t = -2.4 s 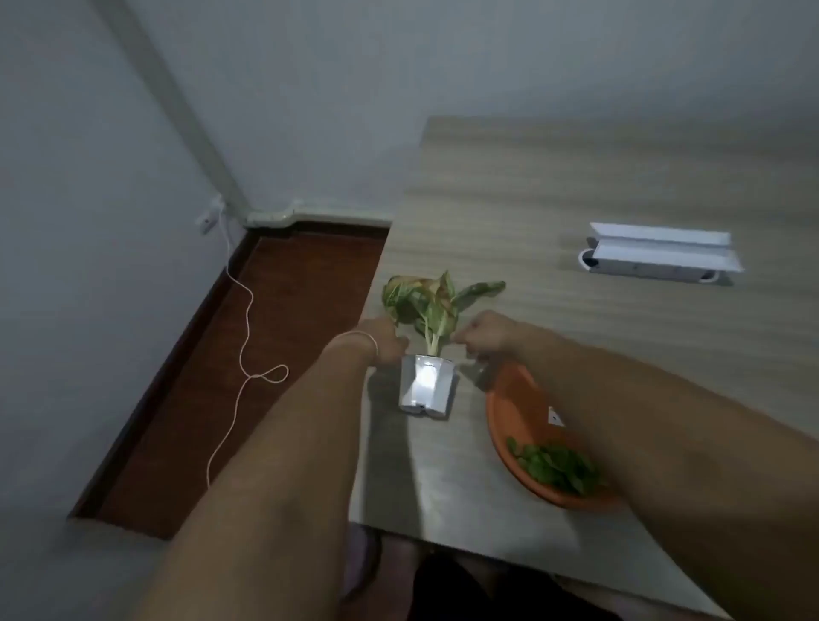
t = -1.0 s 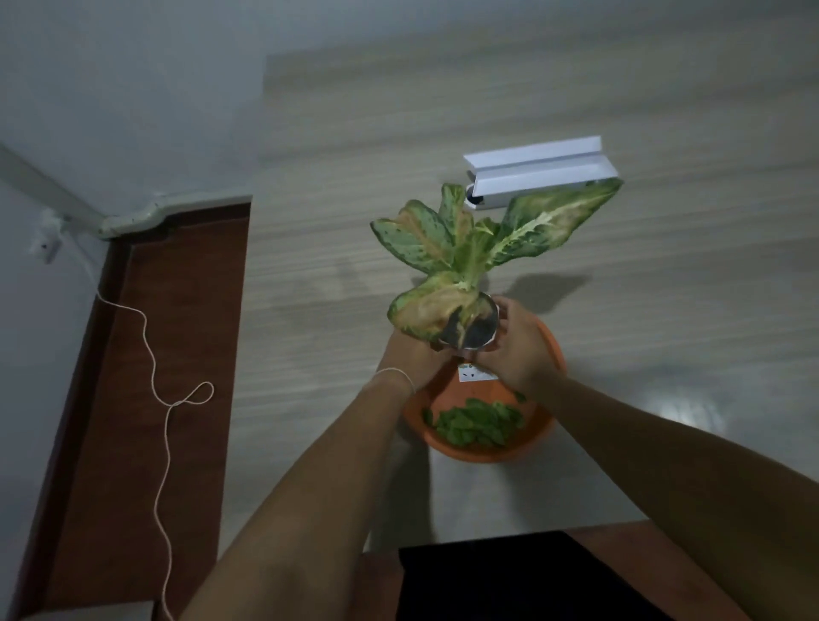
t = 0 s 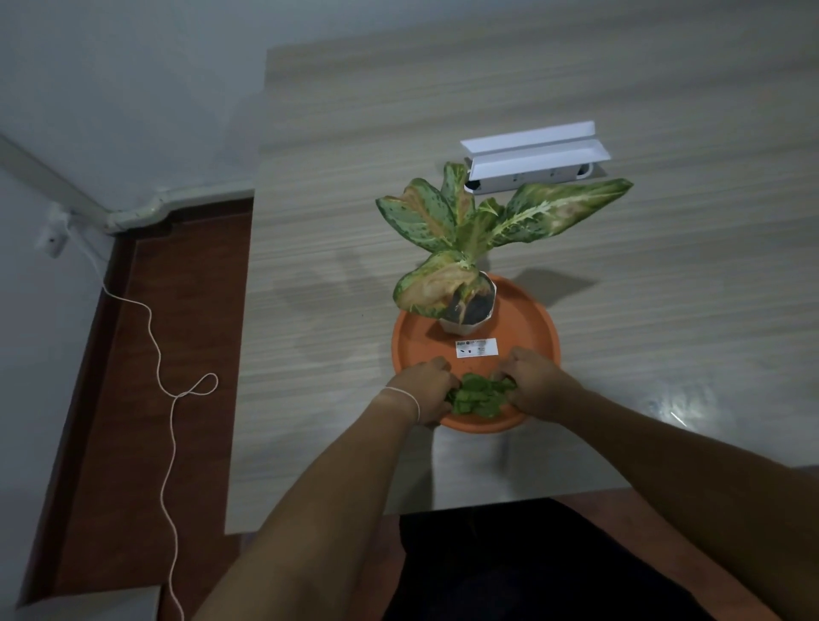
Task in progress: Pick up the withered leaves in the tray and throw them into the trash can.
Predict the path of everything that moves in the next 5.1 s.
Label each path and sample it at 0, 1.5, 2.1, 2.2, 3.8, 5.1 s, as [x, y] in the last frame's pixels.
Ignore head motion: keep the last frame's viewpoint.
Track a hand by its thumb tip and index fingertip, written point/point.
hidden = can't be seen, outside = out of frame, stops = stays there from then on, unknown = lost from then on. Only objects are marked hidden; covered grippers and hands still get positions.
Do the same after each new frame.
bunch of green leaves: [461, 397] [440, 324] [423, 348] [400, 362] [266, 549] [301, 547]
bunch of green leaves: [500, 391] [499, 326] [452, 338] [436, 350] [299, 516] [302, 526]
left hand: [444, 405]/[452, 385] [454, 339]/[449, 327] [438, 370]/[434, 359] [418, 385]/[413, 375] [254, 564]/[255, 563] [258, 571]/[263, 560]
right hand: [511, 393]/[497, 375] [501, 333]/[498, 322] [462, 355]/[456, 340] [442, 368]/[436, 353] [270, 529]/[277, 529] [273, 550]/[277, 543]

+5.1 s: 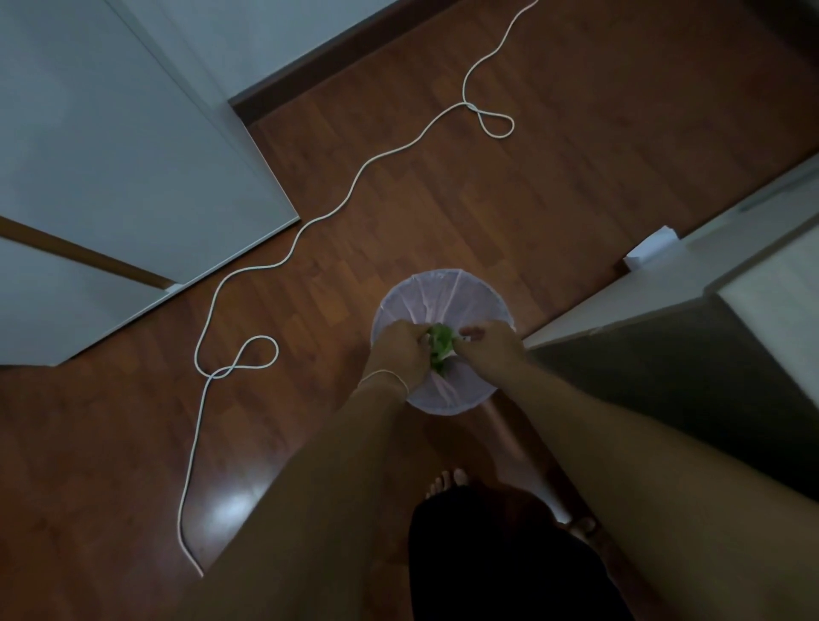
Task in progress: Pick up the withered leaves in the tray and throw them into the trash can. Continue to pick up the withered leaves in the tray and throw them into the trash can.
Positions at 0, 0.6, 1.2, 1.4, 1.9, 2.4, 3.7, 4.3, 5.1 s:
left hand: [424, 334]/[431, 330] [429, 342]/[425, 360] [403, 169]/[400, 159] outside unknown
right hand: [456, 339]/[458, 337] [462, 349]/[466, 344] [449, 205]/[448, 201] [525, 22]/[524, 34] unknown

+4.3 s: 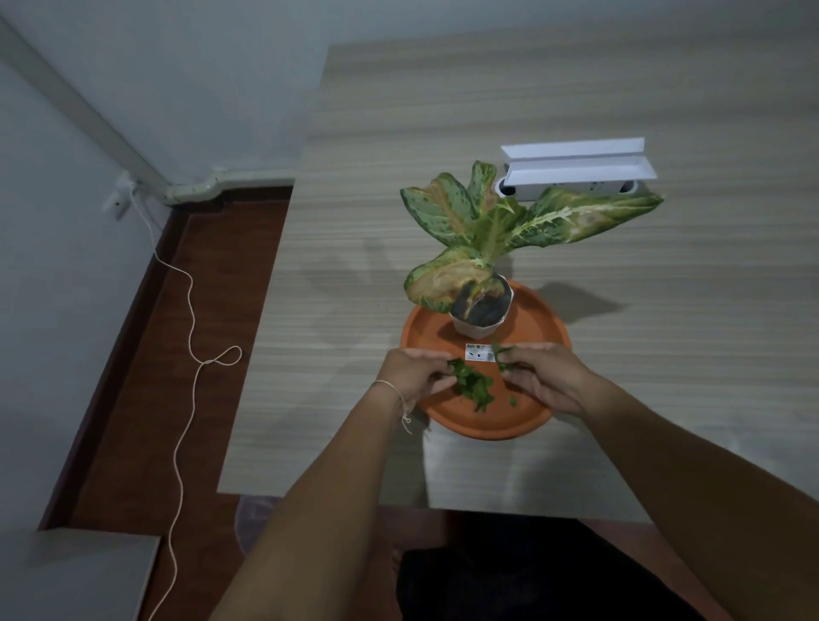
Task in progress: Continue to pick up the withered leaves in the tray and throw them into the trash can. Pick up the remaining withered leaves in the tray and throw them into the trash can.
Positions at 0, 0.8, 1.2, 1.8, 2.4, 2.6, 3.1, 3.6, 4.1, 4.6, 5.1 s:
clump of green leaves: [461, 371] [216, 455] [193, 526] [274, 525] [285, 522] [285, 522] [285, 522] hidden hidden hidden hidden
small clump of green leaves: [502, 357] [253, 439] [203, 531] [287, 506] [290, 506] [290, 506] [290, 506] hidden hidden hidden hidden
green leaf scraps: [484, 398] [484, 398] [484, 398] [484, 398] [484, 398] [484, 398] [484, 398] [484, 398] [484, 398] [479, 388] [510, 403]
left hand: [453, 371]/[453, 363] [190, 479]/[181, 472] [167, 552]/[172, 540] [261, 542]/[258, 543] [237, 544]/[241, 541] [200, 545]/[200, 544] [120, 537]/[130, 528] [354, 394]/[357, 389] [477, 420]/[473, 382] [469, 394]/[470, 383] [470, 412]/[467, 412]
right hand: [497, 359]/[492, 353] [228, 461]/[225, 456] [167, 547]/[163, 549] [268, 512]/[276, 511] [257, 497]/[278, 495] [232, 502]/[237, 500] [94, 524]/[89, 537] [468, 416]/[468, 431] [503, 420]/[513, 408] [482, 395]/[477, 382] [513, 417]/[510, 402]

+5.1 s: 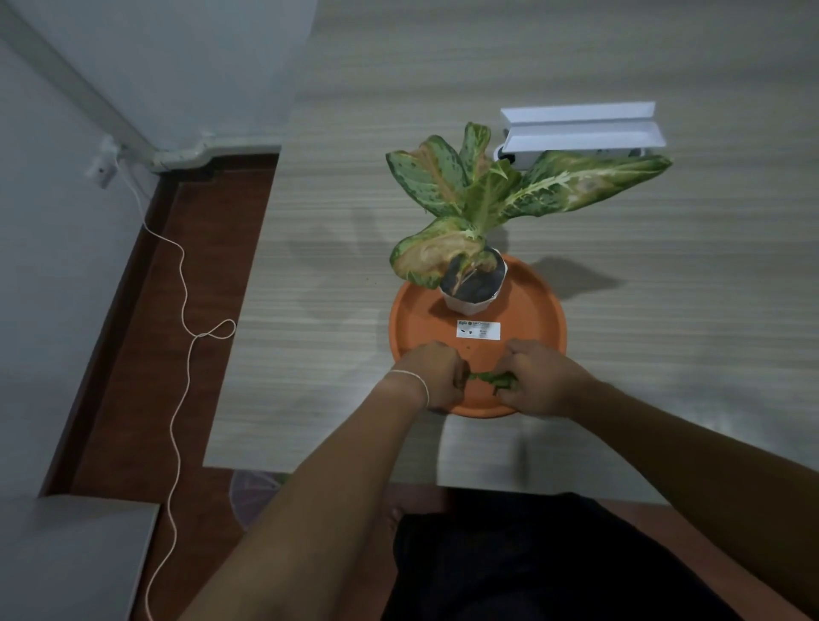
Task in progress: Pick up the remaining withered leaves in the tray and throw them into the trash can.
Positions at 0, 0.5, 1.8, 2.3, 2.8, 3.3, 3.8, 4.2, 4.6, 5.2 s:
green leaf scraps: [466, 375] [467, 376] [469, 381] [465, 375] [460, 368] [455, 361] [350, 376] [138, 476] [104, 541] [242, 512]
green leaf scraps: [499, 380] [481, 380] [479, 381] [494, 388] [503, 367] [512, 344] [427, 368] [224, 422] [147, 522] [265, 495]
left hand: [458, 389]/[455, 388] [461, 385]/[463, 375] [462, 382]/[456, 383] [458, 384]/[459, 385] [463, 386]/[462, 380] [452, 364]/[453, 353] [351, 383]/[348, 372] [147, 480]/[140, 473] [123, 539]/[111, 537] [238, 519]/[243, 516]
right hand: [501, 394]/[499, 379] [485, 389]/[476, 368] [473, 391]/[470, 376] [495, 391]/[486, 392] [487, 378]/[490, 385] [492, 347]/[488, 342] [428, 371]/[424, 364] [228, 425]/[220, 418] [133, 532]/[129, 530] [257, 493]/[275, 478]

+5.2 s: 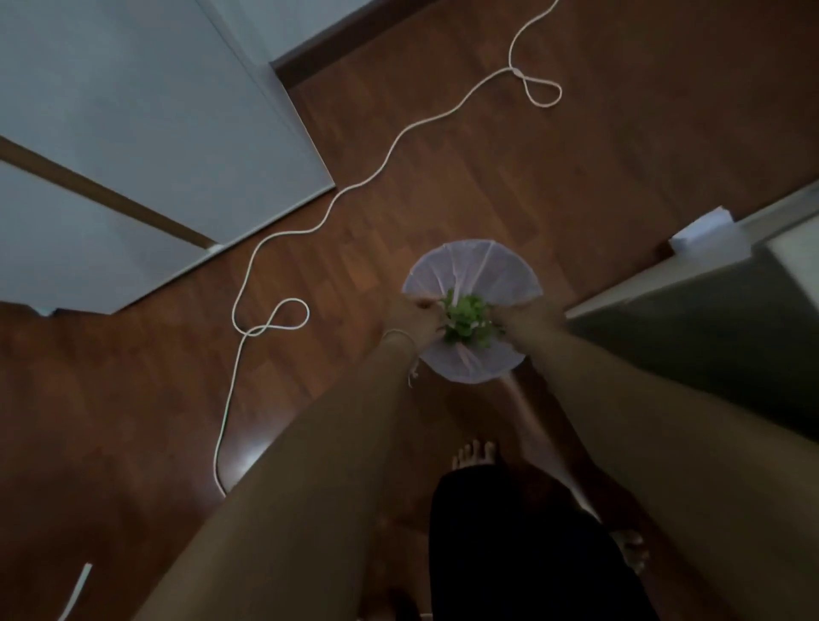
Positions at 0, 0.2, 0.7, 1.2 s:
green leaf scraps: [452, 307] [462, 321] stops
left hand: [437, 307]/[441, 309] [441, 298]/[447, 290] [441, 317]/[446, 309] [450, 321]/[455, 320]
right hand: [482, 308]/[502, 314] [492, 313]/[500, 310] [504, 306]/[514, 302] [488, 314]/[505, 289]

